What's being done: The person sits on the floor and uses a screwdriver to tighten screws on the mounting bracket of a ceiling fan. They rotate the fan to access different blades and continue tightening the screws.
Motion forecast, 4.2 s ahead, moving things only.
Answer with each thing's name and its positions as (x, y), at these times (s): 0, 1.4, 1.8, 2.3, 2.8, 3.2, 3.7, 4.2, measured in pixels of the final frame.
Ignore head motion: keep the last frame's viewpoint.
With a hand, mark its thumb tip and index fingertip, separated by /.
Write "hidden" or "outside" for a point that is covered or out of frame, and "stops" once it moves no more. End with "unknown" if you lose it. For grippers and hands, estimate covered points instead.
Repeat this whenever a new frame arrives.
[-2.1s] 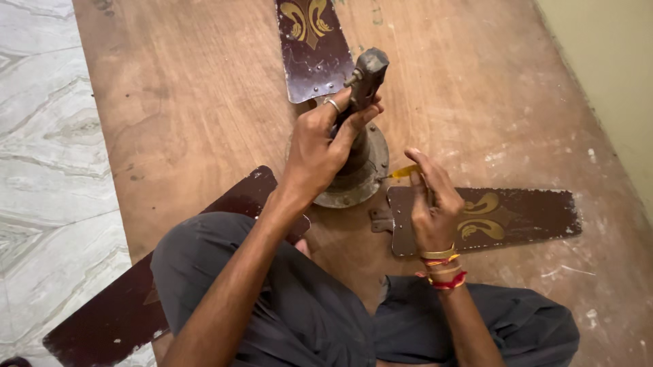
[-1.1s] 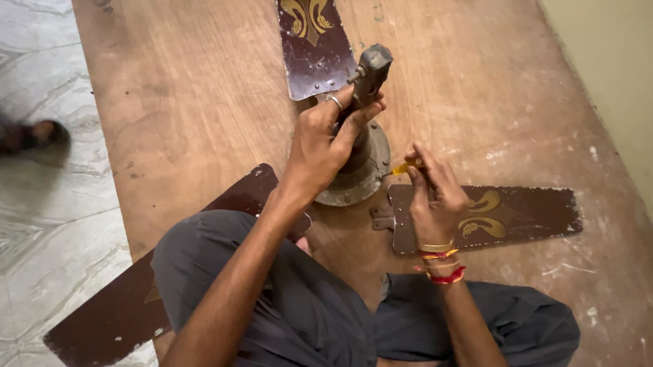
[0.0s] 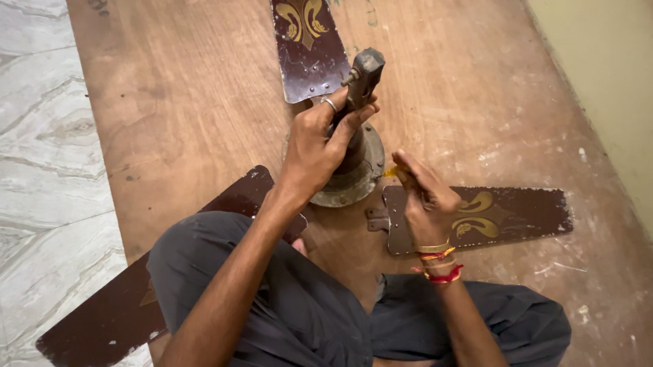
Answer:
yellow screwdriver: (395, 171) (390, 172) (395, 167) (395, 170) (393, 169) (390, 170) (385, 235) (412, 158)
right hand: (400, 170)/(402, 148) (390, 167)/(397, 151) (393, 169)/(400, 146) (402, 169)/(406, 147) (402, 166)/(406, 144) (398, 168)/(401, 146) (409, 234)/(416, 225) (427, 156)/(441, 146)

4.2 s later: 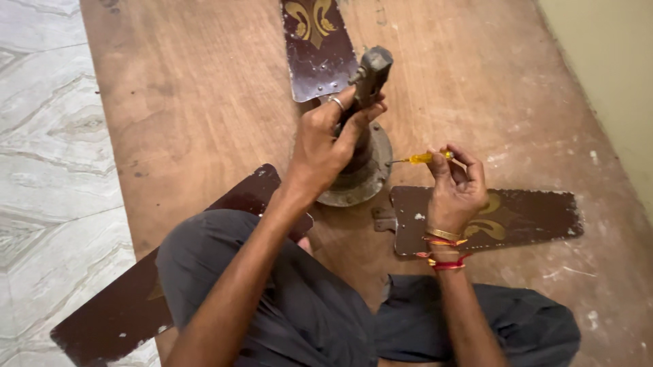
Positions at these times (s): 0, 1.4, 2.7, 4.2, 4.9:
yellow screwdriver: (421, 158) (400, 157) (408, 154) (417, 154) (416, 151)
brown ceiling fan with downrod: (347, 157) (340, 159) (351, 154) (374, 152) (371, 154)
right hand: (438, 156)/(452, 147) (408, 149)/(419, 139) (413, 150)/(428, 130) (416, 148)/(427, 130) (419, 148)/(432, 124)

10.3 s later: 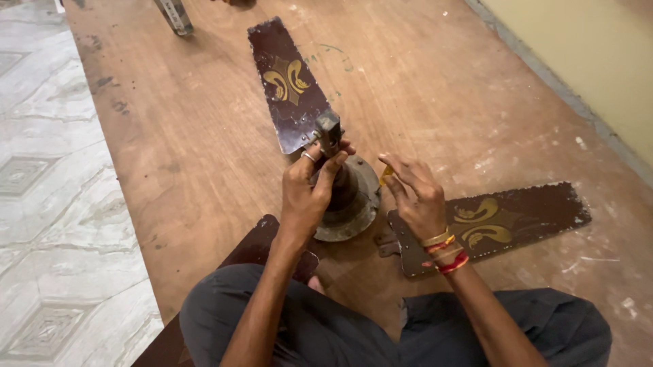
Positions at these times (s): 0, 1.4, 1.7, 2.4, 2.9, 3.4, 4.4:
yellow screwdriver: (386, 174) (379, 181) (380, 181) (382, 180) (387, 184) (394, 194) hidden
right hand: (385, 177)/(383, 156) (387, 180)/(370, 159) (376, 177)/(375, 154) (382, 180)/(379, 162) (389, 176)/(388, 164) (381, 198)/(381, 183) (385, 197)/(386, 184)

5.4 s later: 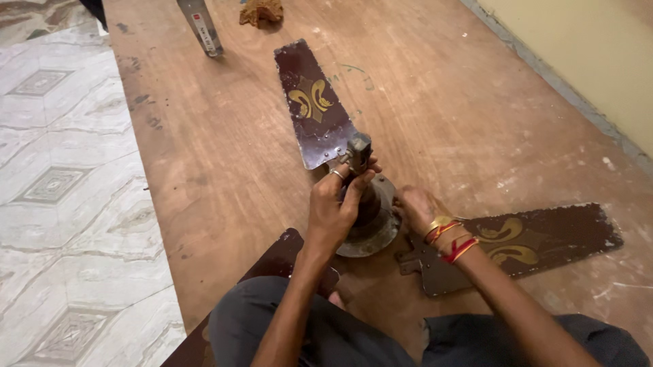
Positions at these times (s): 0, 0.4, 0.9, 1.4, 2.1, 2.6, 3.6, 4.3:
yellow screwdriver: hidden hidden hidden hidden hidden (430, 213) (420, 215) (398, 223)
left hand: (364, 175)/(370, 158) (362, 174)/(370, 157) (362, 173)/(367, 158) (360, 172)/(367, 157) (358, 169)/(363, 155) (357, 171)/(365, 155) (355, 169)/(361, 155) (351, 169)/(358, 155)
right hand: (400, 211)/(399, 203) (399, 210)/(398, 207) (387, 191)/(394, 204) (398, 207)/(390, 197) (394, 211)/(396, 205) (415, 214)/(417, 207) (411, 213)/(416, 209) (388, 221)/(389, 214)

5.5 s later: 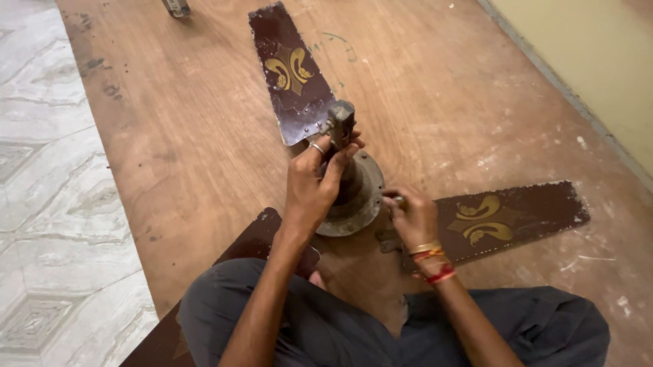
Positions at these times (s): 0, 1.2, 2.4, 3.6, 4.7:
yellow screwdriver: (399, 203) (425, 252) (443, 254) (461, 237) (451, 249)
small dark screw: (384, 195) (406, 236) (431, 205) (424, 212) (415, 249)
left hand: (346, 147)/(352, 132) (342, 185)/(312, 162) (409, 214)/(412, 203) (417, 218)/(420, 206) (414, 253)/(413, 241)
right hand: (390, 201)/(388, 192) (408, 238)/(408, 236) (442, 214)/(427, 206) (429, 222)/(430, 212) (426, 261)/(425, 252)

